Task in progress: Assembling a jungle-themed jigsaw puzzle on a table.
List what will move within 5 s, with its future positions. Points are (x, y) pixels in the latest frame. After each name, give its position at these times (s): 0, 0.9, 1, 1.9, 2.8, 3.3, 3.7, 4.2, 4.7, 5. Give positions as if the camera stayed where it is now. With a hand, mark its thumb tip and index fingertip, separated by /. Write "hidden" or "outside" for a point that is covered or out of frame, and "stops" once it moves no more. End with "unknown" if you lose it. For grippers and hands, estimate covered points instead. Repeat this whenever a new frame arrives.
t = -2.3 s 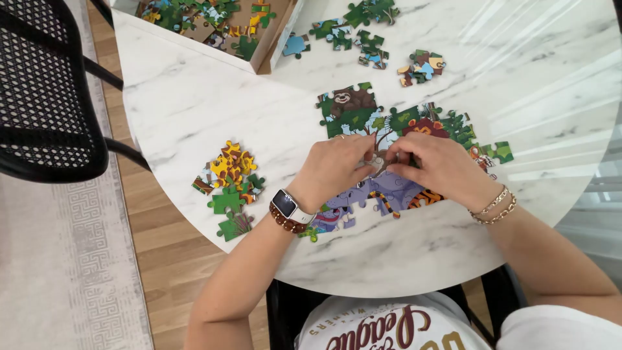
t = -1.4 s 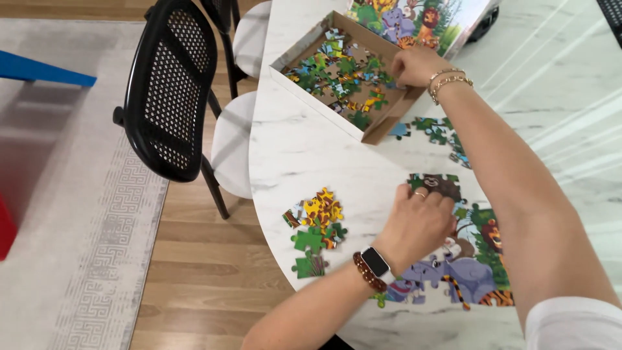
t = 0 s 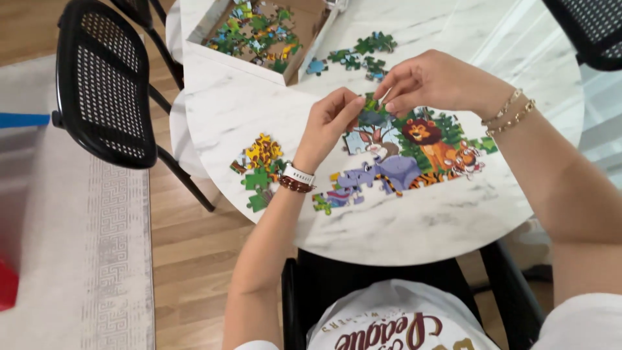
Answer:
green and blue-grey foliage puzzle piece: (372, 103) (373, 194) (373, 194) (348, 226) (340, 219) stops
green puzzle piece with brown tree trunk: (260, 200) (260, 200) (260, 200) (260, 200) (260, 200) (260, 200) (260, 200) (270, 203) stops
left hand: (359, 102)/(359, 113) (358, 211)/(356, 191) (359, 211)/(357, 191) (348, 241)/(326, 205) (334, 232)/(327, 213) (335, 233)/(327, 214) (319, 229)/(315, 209) (278, 211)/(266, 193) (273, 215)/(261, 200) (273, 215)/(263, 198)
right hand: (391, 112)/(379, 102) (388, 188)/(383, 184) (388, 189)/(383, 185) (365, 221)/(358, 214) (353, 226)/(351, 218) (347, 234)/(341, 218) (345, 239)/(340, 220) (364, 224)/(361, 209) (360, 223)/(356, 209) (359, 224)/(355, 210)

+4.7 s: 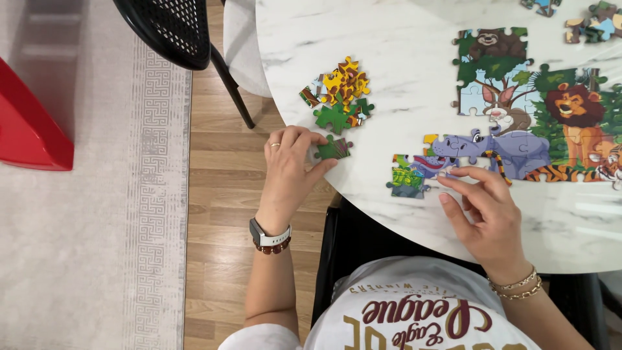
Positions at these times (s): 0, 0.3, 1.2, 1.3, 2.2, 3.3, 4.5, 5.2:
green puzzle piece with brown tree trunk: (333, 148) (335, 150) hidden hidden (347, 146) stops
giraffe-spotted and dark green puzzle piece: (359, 108) (359, 108) hidden hidden (367, 100) (390, 96) (397, 90) (397, 90)
left hand: (334, 163)/(323, 143) (334, 163)/(326, 141) (402, 79)/(399, 30) (415, 72)/(407, 18) (360, 120)/(340, 49) (351, 119)/(334, 55) (366, 64)/(359, 38) (359, 59)/(353, 41)
right hand: (441, 197)/(442, 179) (440, 197)/(440, 180) (505, 122)/(506, 94) (502, 82)/(501, 52) (379, 118)/(377, 97) (400, 108)/(396, 82) outside outside

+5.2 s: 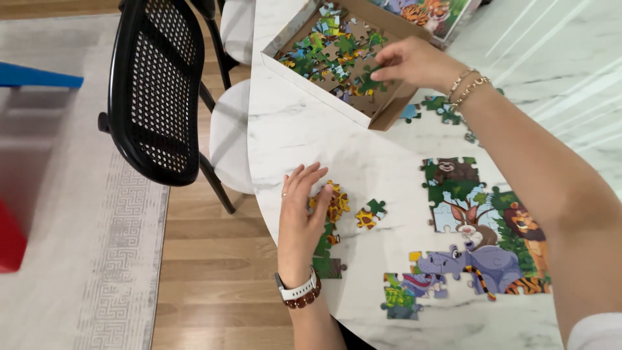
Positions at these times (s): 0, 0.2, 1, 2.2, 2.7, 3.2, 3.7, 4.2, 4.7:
dark green leafy puzzle piece: (369, 82) (384, 95) (437, 227) (471, 101) (465, 105) (465, 105) (465, 105) hidden hidden
green jungle puzzle piece: hidden hidden (418, 222) (404, 228) (415, 226) (454, 235) (468, 196) (481, 106) (470, 113)
left hand: (331, 187)/(325, 169) (326, 191)/(319, 173) (431, 228)/(435, 216) (410, 230)/(412, 226) (425, 233)/(429, 219) (445, 249)/(457, 225) (422, 238)/(432, 200) (417, 257)/(431, 203) (406, 231)/(419, 211)
right hand: (375, 82)/(377, 74) (395, 96)/(393, 91) (460, 238)/(449, 215) (465, 91)/(459, 83) (456, 173)/(434, 181) (461, 220)/(448, 201) (479, 186)/(470, 169) (455, 104)/(455, 97) (436, 217)/(427, 213)

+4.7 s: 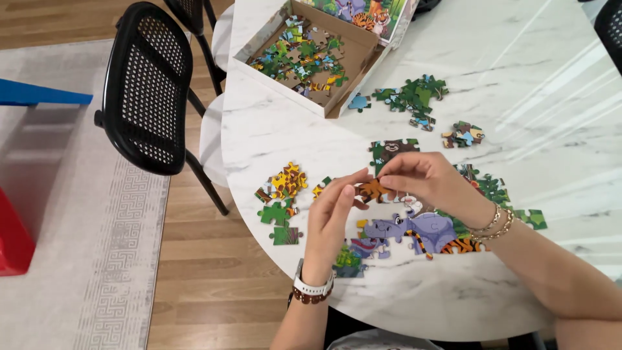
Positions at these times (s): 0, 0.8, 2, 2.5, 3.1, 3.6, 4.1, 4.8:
orange tiger-striped puzzle piece: (374, 191) (380, 195) (467, 247) (462, 252) (456, 255) stops
left hand: (351, 188)/(364, 173) (371, 202)/(375, 201) (463, 290)/(463, 256) (458, 295)/(459, 258) (435, 275)/(433, 229) (441, 276)/(442, 235) (438, 284)/(444, 251) (446, 271)/(443, 240)
right hand: (387, 183)/(382, 182) (385, 185)/(377, 173) (471, 262)/(471, 242) (467, 265)/(466, 246) (465, 269)/(461, 250) (461, 269)/(460, 251) (454, 267)/(455, 244) (465, 266)/(467, 241)

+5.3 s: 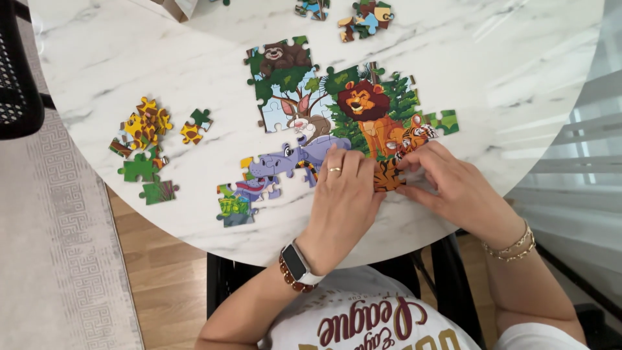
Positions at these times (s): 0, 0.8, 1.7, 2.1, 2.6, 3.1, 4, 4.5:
orange tiger-striped puzzle piece: (387, 177) (383, 179) (362, 187) (353, 185) (346, 184) stops
left hand: (380, 196)/(372, 162) (379, 193)/(369, 165) (357, 201)/(350, 174) (352, 203)/(344, 182) (348, 205)/(346, 178) (341, 205)/(333, 168) (282, 167)/(250, 115) (232, 128)/(188, 77)
right hand: (402, 194)/(406, 167) (399, 192)/(405, 162) (379, 196)/(382, 169) (372, 197)/(369, 174) (371, 191)/(359, 174) (371, 191)/(385, 153) (359, 184)/(391, 98) outside

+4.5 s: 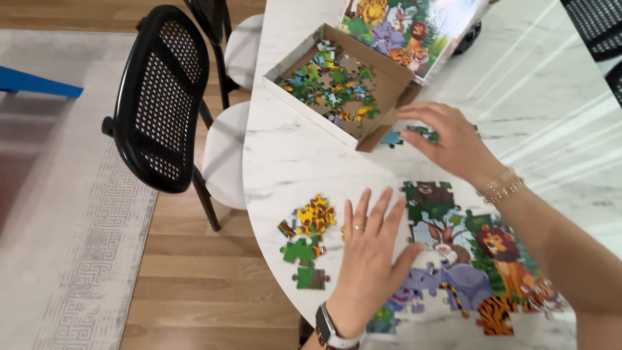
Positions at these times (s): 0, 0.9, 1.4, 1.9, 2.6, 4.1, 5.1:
light blue and green puzzle piece: hidden (360, 87) (416, 99) (458, 137) hidden (456, 142) (456, 142)
orange and white tiger puzzle piece: hidden hidden hidden hidden hidden (437, 243) (560, 307)
pale pinkish-white puzzle piece: hidden hidden hidden hidden hidden (451, 241) (413, 247)
left hand: (420, 245)/(400, 199) (429, 254)/(415, 211) (428, 258)/(414, 215) (429, 264)/(418, 221) (435, 264)/(423, 222) (424, 254)/(423, 254) (422, 260)/(400, 250)
right hand: (403, 138)/(402, 115) (364, 95)/(370, 85) (424, 112)/(418, 98) (466, 144)/(458, 140) (370, 111)/(372, 103) (462, 258)/(467, 230) (583, 320)/(583, 295)

